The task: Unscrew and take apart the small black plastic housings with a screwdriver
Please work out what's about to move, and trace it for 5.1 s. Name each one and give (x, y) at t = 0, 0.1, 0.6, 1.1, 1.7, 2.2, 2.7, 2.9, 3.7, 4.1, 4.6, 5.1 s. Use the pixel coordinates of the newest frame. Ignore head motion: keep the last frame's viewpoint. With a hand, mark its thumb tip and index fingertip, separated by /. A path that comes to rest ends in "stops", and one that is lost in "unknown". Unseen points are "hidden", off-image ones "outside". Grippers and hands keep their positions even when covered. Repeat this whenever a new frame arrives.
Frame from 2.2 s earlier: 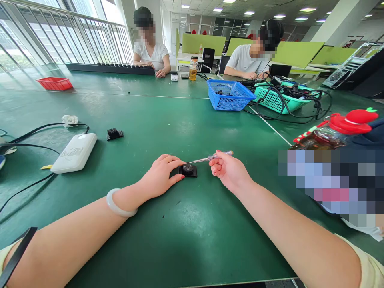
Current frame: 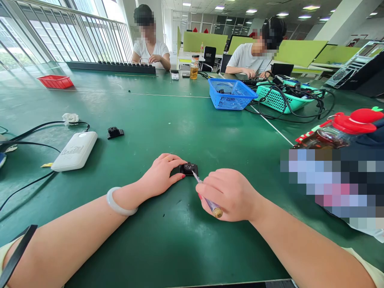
clear-handled screwdriver: (206, 196) (205, 196) (204, 200) (204, 194) (213, 171) (211, 168) (220, 163) (214, 165) (228, 161) (221, 159) stops
black plastic housing: (190, 169) (190, 169) (190, 169) (189, 169) (190, 170) (189, 170) (190, 170) (190, 170) (190, 171) (190, 171) (189, 169) (183, 159)
flat black base plate: hidden hidden hidden hidden hidden hidden hidden hidden (193, 161) (172, 163) hidden hidden
left hand: (184, 174)/(187, 165) (184, 174)/(187, 165) (184, 174)/(187, 165) (184, 174)/(187, 165) (185, 174)/(187, 165) (185, 174)/(188, 166) (185, 174)/(188, 165) (186, 175)/(189, 166) (180, 164)/(189, 155) (170, 168)/(173, 158) (196, 176)/(197, 163) (178, 164)/(186, 160)
right hand: (204, 193)/(203, 197) (204, 193)/(203, 198) (205, 197)/(204, 201) (204, 192)/(202, 195) (210, 170)/(207, 174) (205, 168)/(206, 172) (213, 158)/(215, 167) (206, 162)/(211, 170) (220, 158)/(221, 158) (215, 156)/(215, 161) (215, 156)/(214, 161) (218, 152)/(219, 160)

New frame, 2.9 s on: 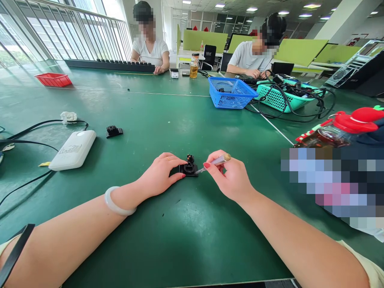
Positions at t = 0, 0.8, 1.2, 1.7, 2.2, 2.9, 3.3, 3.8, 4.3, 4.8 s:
clear-handled screwdriver: (214, 164) (228, 160) (221, 159) (220, 159) (222, 158) (217, 161) stops
black plastic housing: (190, 170) (189, 170) (189, 170) (189, 169) (182, 158) (112, 143) (109, 146) (105, 149) stops
small round black insert: (190, 159) (190, 159) (190, 159) hidden hidden hidden hidden hidden (96, 137) hidden
flat black base plate: hidden (193, 160) (172, 162) hidden hidden hidden hidden hidden (91, 161) (91, 161)
left hand: (185, 174)/(188, 165) (179, 163)/(189, 154) (169, 167)/(172, 157) (195, 175)/(197, 162) (177, 163)/(186, 160) (117, 144)/(118, 142) (117, 135)/(108, 136) (108, 132)/(110, 130) (94, 138)/(100, 129) (102, 132)/(100, 134)
right hand: (205, 161)/(210, 169) (220, 157)/(220, 157) (215, 155)/(215, 160) (215, 155)/(214, 160) (218, 151)/(219, 159) (214, 155)/(215, 162) stops

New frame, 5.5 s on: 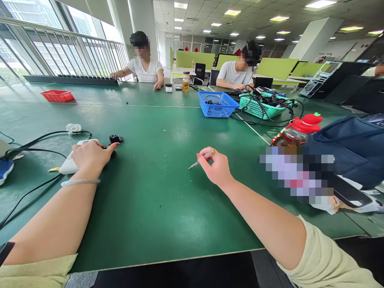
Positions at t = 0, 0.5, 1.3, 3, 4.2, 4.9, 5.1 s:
clear-handled screwdriver: (202, 159) (200, 161) (202, 160) (202, 161) (201, 160) (206, 161) (202, 168)
black plastic housing: (113, 154) (112, 154) (110, 154) hidden (120, 148) (181, 165) (179, 165)
left hand: (118, 145)/(103, 150) (116, 144)/(104, 143) (106, 149)/(105, 145) unknown
right hand: (198, 155)/(200, 161) (197, 155)/(199, 162) (198, 155)/(200, 163) (198, 155)/(200, 163) (198, 156)/(199, 161) (204, 155)/(201, 164) (201, 162)/(199, 173)

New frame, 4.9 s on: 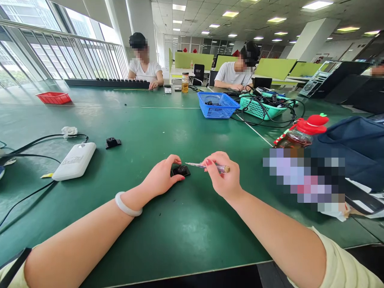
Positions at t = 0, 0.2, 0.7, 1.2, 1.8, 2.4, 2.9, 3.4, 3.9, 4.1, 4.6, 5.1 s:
clear-handled screwdriver: (208, 166) (204, 174) (201, 182) (200, 182) (207, 162) (207, 160) (206, 160) stops
right hand: (206, 160)/(203, 170) (203, 167)/(201, 179) (198, 178)/(195, 185) (196, 179)/(194, 185) (209, 150)/(204, 165) (210, 145)/(204, 160) (208, 146)/(202, 160) (208, 146)/(202, 159) (207, 148)/(201, 158) (209, 150)/(204, 155) (207, 156)/(207, 154) (208, 156)/(208, 155)

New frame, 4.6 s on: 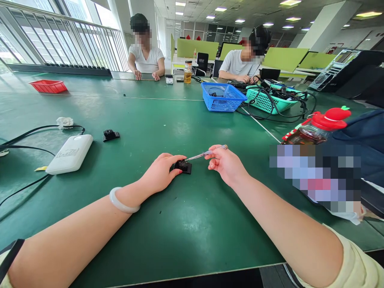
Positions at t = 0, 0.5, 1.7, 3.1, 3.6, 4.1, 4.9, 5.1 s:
right hand: (212, 151)/(211, 149) (213, 151)/(212, 150) (209, 145)/(209, 153) (210, 145)/(213, 145) (213, 145)/(218, 142) (211, 142)/(216, 146) (206, 148)/(213, 152) (200, 158)/(207, 159)

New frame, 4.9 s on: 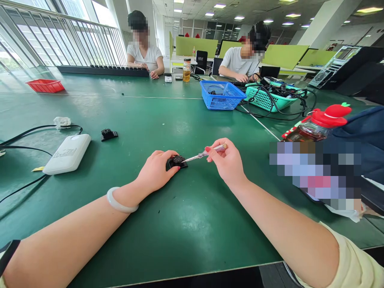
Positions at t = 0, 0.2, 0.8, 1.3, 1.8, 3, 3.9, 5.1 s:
clear-handled screwdriver: (204, 154) (205, 158) (187, 183) (186, 182) (191, 178) (196, 164) (204, 153) (198, 167)
small round black insert: hidden hidden hidden hidden (180, 159) (192, 144) stops
left hand: (178, 166)/(179, 159) (178, 166)/(179, 158) (176, 166)/(179, 159) (176, 166)/(179, 159) (177, 167)/(182, 157) (182, 173)/(186, 162) stops
right hand: (204, 146)/(212, 151) (198, 157)/(206, 158) (186, 190)/(182, 194) (187, 187)/(184, 192) (196, 178)/(188, 184) (196, 165)/(188, 153) (202, 152)/(203, 143) (194, 168)/(194, 162)

